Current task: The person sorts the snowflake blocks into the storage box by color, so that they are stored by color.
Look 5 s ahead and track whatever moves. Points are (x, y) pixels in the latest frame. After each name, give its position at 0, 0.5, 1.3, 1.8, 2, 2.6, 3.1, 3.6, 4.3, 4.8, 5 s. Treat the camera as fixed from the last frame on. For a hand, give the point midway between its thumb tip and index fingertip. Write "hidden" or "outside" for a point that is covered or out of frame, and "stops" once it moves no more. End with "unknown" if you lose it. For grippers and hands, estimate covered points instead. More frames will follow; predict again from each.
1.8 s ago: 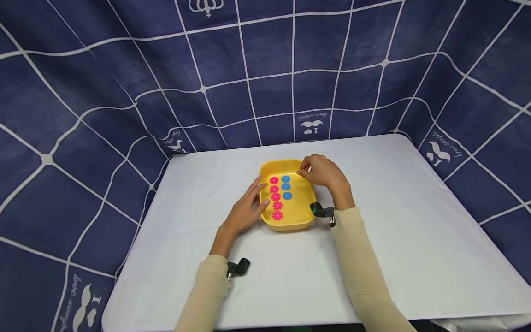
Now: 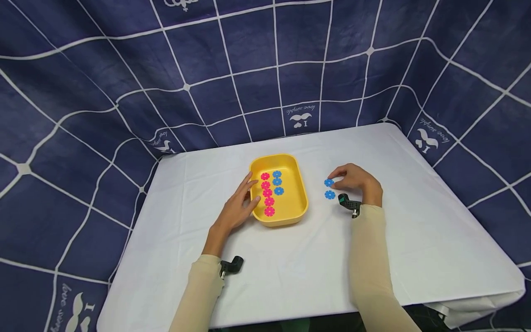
blue snowflake block: (329, 183) (323, 179) (323, 164) (311, 160) (300, 162) (273, 172) (271, 181) (273, 193) (276, 200) stops
right hand: (330, 184) (324, 181) (322, 166) (310, 162) (299, 165) (271, 174) (267, 184) (269, 198) (274, 203) (273, 201) (270, 199)

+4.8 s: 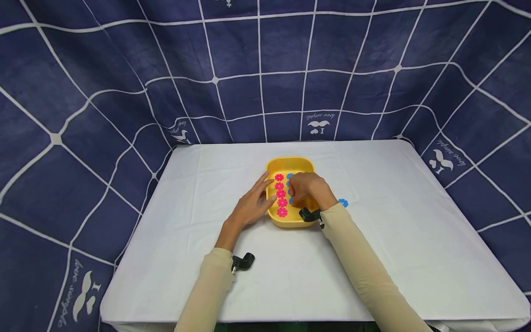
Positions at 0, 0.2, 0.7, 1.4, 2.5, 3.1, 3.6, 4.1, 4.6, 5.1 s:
blue snowflake block: (343, 203) (343, 203) (343, 203) (343, 203) (343, 203) (344, 201) (341, 194) (339, 187) (338, 187) (338, 178)
right hand: (291, 202) (288, 200) (284, 192) (298, 182) (344, 181) (346, 202) (341, 196) (340, 189) (340, 188) (340, 179)

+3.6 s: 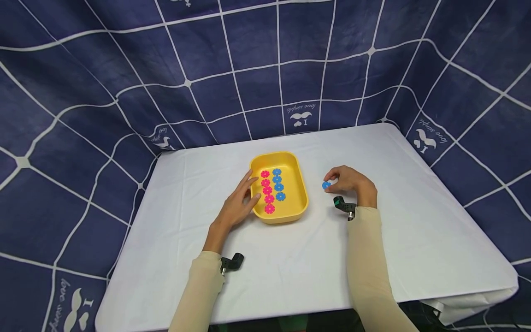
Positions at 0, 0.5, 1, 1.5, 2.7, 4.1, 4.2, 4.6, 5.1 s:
blue snowflake block: (326, 185) (325, 178) (323, 178) (321, 170) (283, 173) (275, 200) (277, 203) (277, 207) (278, 208)
right hand: (325, 188) (323, 181) (324, 180) (322, 171) (280, 175) (272, 204) (273, 207) (274, 210) (276, 212)

